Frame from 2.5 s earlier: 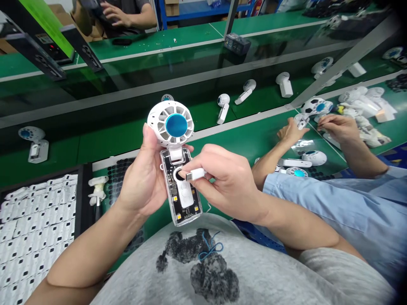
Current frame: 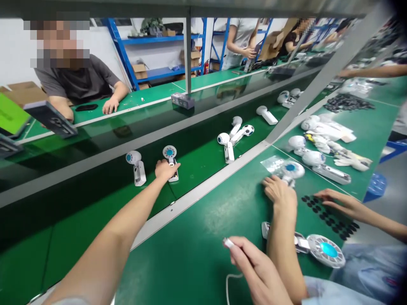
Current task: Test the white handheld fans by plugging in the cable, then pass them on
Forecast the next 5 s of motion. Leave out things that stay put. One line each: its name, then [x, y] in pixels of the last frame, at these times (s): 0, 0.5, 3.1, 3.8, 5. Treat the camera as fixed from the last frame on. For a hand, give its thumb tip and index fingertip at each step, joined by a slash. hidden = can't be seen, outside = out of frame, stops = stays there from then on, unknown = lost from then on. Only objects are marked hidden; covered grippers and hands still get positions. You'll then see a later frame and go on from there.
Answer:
white handheld fan: [141, 271] [161, 247] [186, 230] stops
white handheld fan: hidden hidden [61, 230] outside outside
white USB charging cable: [229, 244] [196, 275] [169, 284] outside outside
right hand: [230, 247]/[223, 253] [201, 276]/[198, 291] [169, 282]/[169, 293] outside outside

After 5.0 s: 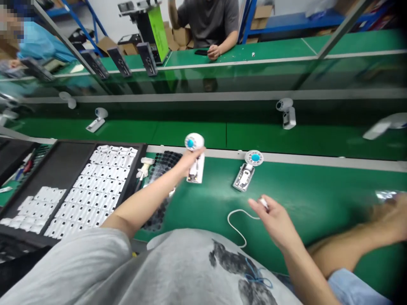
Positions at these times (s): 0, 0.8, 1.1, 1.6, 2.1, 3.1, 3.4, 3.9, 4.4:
white handheld fan: [195, 158] [151, 185] [151, 185] [151, 186] [147, 203] [181, 238] [177, 241] [171, 242] [173, 236]
white USB charging cable: [263, 202] [180, 178] [181, 174] [180, 169] [244, 205] hidden hidden hidden hidden
round black sticker: hidden hidden [176, 179] [172, 175] [206, 212] hidden hidden hidden [150, 303]
left hand: [205, 149]/[203, 152] [155, 176]/[157, 180] [155, 176]/[157, 180] [154, 175]/[157, 178] [160, 193]/[170, 178] [175, 197]/[207, 202] [170, 196]/[195, 204] [158, 196]/[186, 204] [160, 194]/[190, 202]
right hand: [250, 200]/[266, 213] [176, 179]/[177, 177] [175, 179]/[177, 178] [170, 173]/[174, 174] [206, 214]/[218, 213] unknown

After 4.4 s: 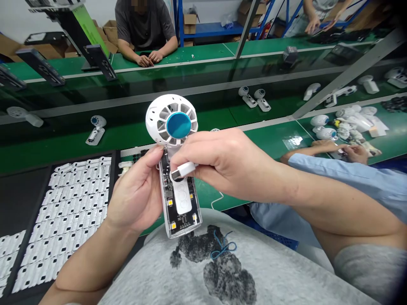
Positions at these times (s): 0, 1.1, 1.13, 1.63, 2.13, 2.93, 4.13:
white USB charging cable: [185, 169] [193, 156] [192, 157] [195, 161] [195, 176] [190, 166] [186, 176]
round black sticker: [177, 175] [182, 167] [182, 170] [181, 169] [185, 180] [180, 172] [179, 181]
left hand: [162, 147]/[181, 141] [157, 148]/[176, 137] [157, 148]/[176, 137] [164, 149]/[181, 144] [177, 153]/[192, 150] unknown
right hand: [185, 166]/[178, 182] [182, 162]/[184, 172] [181, 163]/[184, 174] [186, 160]/[183, 171] [196, 170]/[187, 185] [181, 170]/[177, 174] [187, 173]/[178, 181]

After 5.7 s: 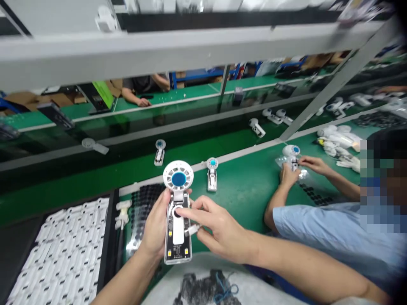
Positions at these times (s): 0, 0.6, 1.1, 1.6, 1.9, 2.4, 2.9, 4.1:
white handheld fan: [178, 210] [188, 152] [255, 123] stops
white handheld fan: [160, 152] [160, 152] [172, 144] [186, 159] [193, 168] [196, 182] [199, 180] [207, 170]
white USB charging cable: [193, 229] [230, 190] [217, 184] [200, 175] [200, 183] [201, 192] [205, 190] [214, 183]
round black sticker: [178, 212] [189, 152] hidden hidden hidden hidden hidden hidden
left hand: [171, 187]/[184, 188] [189, 146]/[189, 147] [176, 147]/[170, 145] [190, 153]/[189, 163] [200, 162]/[197, 169] [206, 179]/[204, 180] [209, 178]/[206, 179] [214, 167]/[213, 171]
right hand: [199, 220]/[179, 206] [228, 189]/[226, 193] [217, 181]/[216, 188] [203, 174]/[202, 181] [201, 181]/[201, 189] [202, 194]/[204, 203] [204, 189]/[207, 198] [216, 183]/[218, 193]

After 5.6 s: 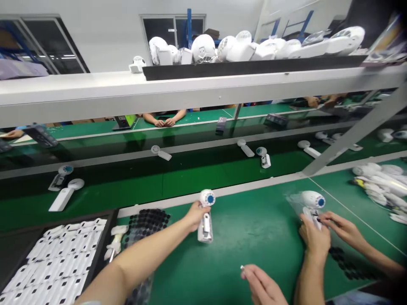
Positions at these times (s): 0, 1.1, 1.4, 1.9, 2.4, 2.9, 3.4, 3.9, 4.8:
white handheld fan: [205, 215] [225, 204] stops
white handheld fan: [161, 152] [177, 148] [180, 167] [198, 223] [196, 262] [153, 293] outside [97, 300] [92, 295]
white USB charging cable: [243, 269] [212, 221] [206, 211] [207, 235] [206, 260] [174, 297] [209, 246] [204, 237] [204, 237]
round black sticker: hidden hidden hidden hidden hidden hidden hidden [159, 247] [150, 238]
left hand: [209, 207]/[206, 203] [179, 149]/[180, 151] [182, 171]/[187, 177] [198, 212]/[208, 217] [208, 237]/[205, 240] [176, 266]/[172, 270] [119, 276]/[123, 277] [135, 269]/[136, 267] [133, 265]/[133, 263]
right hand: [249, 269]/[244, 260] [249, 168]/[258, 176] [222, 186]/[222, 192] [206, 235]/[206, 240] [204, 262]/[206, 273] [180, 300]/outside [203, 215]/[203, 213] [158, 252]/[158, 248] [150, 235]/[154, 237]

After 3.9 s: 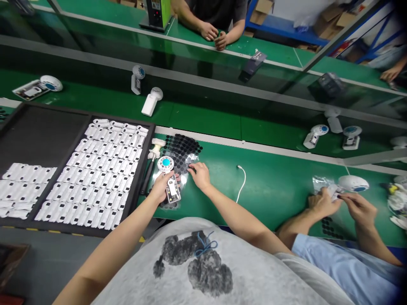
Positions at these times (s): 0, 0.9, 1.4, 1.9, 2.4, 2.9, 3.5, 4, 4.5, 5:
round black sticker: [189, 166] [207, 155] [315, 187] outside hidden hidden outside outside outside outside
left hand: [175, 172]/[173, 172] [177, 169]/[174, 168] [231, 144]/[259, 157] [342, 199]/[382, 218] outside outside outside outside outside outside
right hand: [188, 169]/[188, 167] [209, 152]/[209, 155] [317, 178]/[325, 191] outside unknown

